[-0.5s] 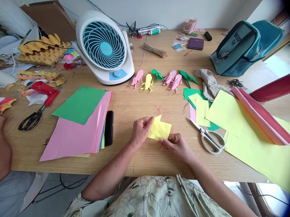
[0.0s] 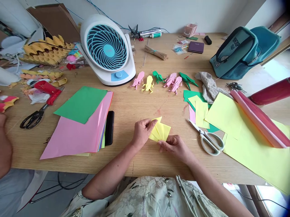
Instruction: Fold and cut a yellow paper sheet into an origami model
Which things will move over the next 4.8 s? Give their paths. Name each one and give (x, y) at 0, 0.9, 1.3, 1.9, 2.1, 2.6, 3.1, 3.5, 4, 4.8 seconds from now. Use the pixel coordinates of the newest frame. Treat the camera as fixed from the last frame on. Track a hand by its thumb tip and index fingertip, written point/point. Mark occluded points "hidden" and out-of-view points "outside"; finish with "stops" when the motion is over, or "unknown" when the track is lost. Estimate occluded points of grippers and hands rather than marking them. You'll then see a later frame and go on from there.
folded yellow origami paper: (159, 131) (162, 154) (161, 147) (161, 145) (161, 144) (161, 144) (160, 143) stops
left hand: (157, 120)/(147, 130) (165, 139)/(162, 142) (159, 160)/(159, 153) (153, 152)/(155, 152) (154, 149)/(155, 150) (152, 145)/(154, 148) (154, 152)/(154, 151) (152, 149)/(153, 152) (152, 148)/(153, 147) (154, 148)/(153, 147)
right hand: (158, 144)/(160, 152) (175, 150)/(170, 149) (169, 152)/(167, 150) (172, 153)/(167, 153) (171, 153)/(168, 153) (169, 154)/(167, 153) (168, 152)/(167, 152) (168, 149)/(169, 150) (167, 147)/(169, 149) (167, 145)/(169, 147)

